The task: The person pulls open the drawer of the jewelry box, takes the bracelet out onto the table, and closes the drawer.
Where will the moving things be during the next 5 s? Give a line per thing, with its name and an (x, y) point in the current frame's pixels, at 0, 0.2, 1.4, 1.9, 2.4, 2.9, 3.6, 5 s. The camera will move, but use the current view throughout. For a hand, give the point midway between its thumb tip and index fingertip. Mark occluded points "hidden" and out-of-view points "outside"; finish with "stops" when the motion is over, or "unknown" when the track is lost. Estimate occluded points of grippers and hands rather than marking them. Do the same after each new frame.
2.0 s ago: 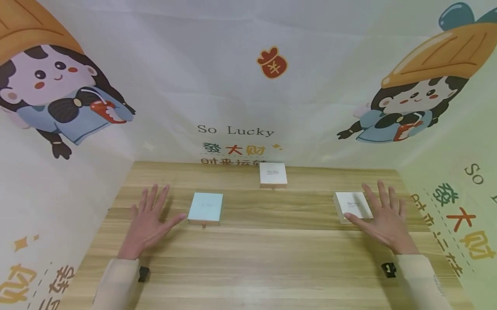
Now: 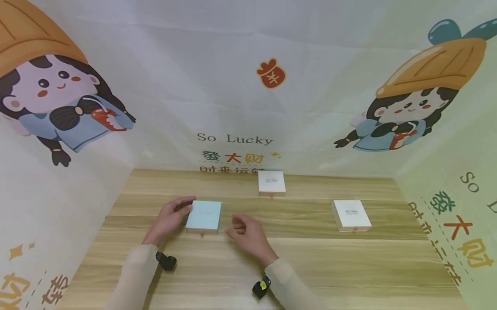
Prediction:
left hand: (192, 197) (192, 198) (191, 201) (189, 209) (188, 219) (190, 225) (190, 218) (211, 218)
right hand: (225, 217) (218, 218) (215, 216) (218, 214) (219, 208) (217, 204) (219, 200) (218, 217)

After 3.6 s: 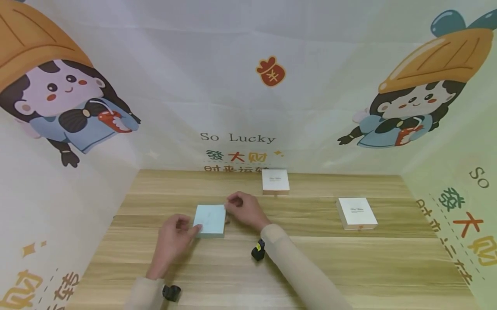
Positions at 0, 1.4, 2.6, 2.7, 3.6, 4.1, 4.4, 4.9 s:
left hand: (194, 217) (215, 217) stops
right hand: (223, 199) (222, 216) (223, 218) (224, 218) (232, 218) (235, 218) stops

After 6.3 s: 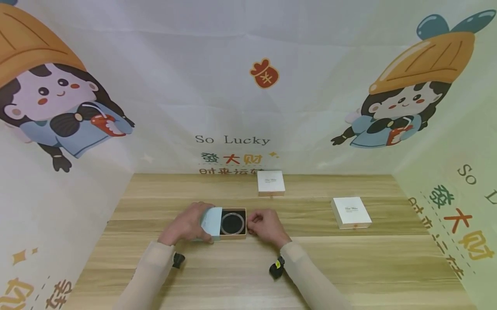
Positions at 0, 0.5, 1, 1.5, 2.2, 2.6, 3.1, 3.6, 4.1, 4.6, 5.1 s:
round bangle bracelet: (232, 224) (232, 224) (232, 224) (232, 224) (232, 224) (230, 224) (230, 223) (231, 222) (229, 224) (226, 239) (221, 263)
right hand: (243, 219) (244, 219) (244, 218) (239, 211) (223, 218) (221, 218) (222, 219) (221, 218) (219, 219) (216, 233) (211, 254)

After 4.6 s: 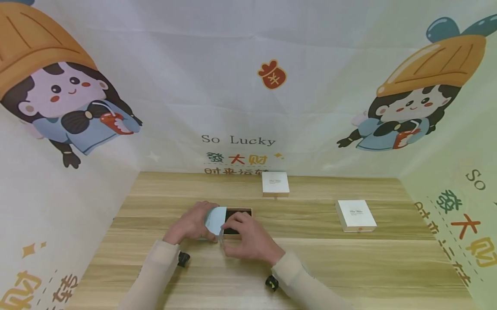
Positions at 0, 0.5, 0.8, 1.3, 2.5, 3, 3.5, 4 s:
round bangle bracelet: (231, 239) (225, 262) (224, 272) stops
right hand: (220, 232) (215, 253) (215, 266) (214, 271) (225, 235) (241, 218) (253, 213) (249, 216)

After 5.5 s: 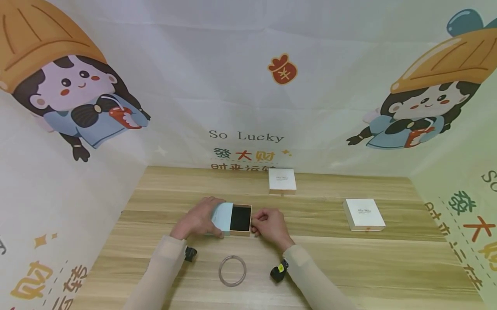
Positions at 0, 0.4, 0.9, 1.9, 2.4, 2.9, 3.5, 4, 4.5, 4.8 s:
light blue jewelry box with drawer: (227, 219) (226, 218) (224, 219) (221, 218) (219, 219) stops
left hand: (220, 213) (221, 213) (220, 214) (220, 214) (220, 213) (220, 212) (204, 205) (199, 217) stops
right hand: (247, 217) (245, 216) (240, 216) (231, 215) (228, 216) (230, 214) (230, 202) (223, 202) stops

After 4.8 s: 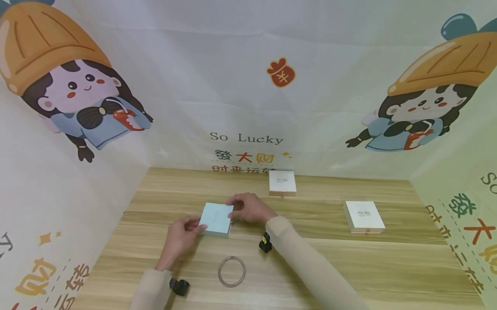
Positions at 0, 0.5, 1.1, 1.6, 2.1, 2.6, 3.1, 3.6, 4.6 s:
left hand: (200, 217) (199, 213) (201, 205) (203, 201) (202, 201) (202, 201) (207, 191) (228, 181) (255, 173)
right hand: (223, 207) (226, 211) (227, 217) (221, 226) (217, 229) (219, 228) (227, 216) (249, 201) (282, 184)

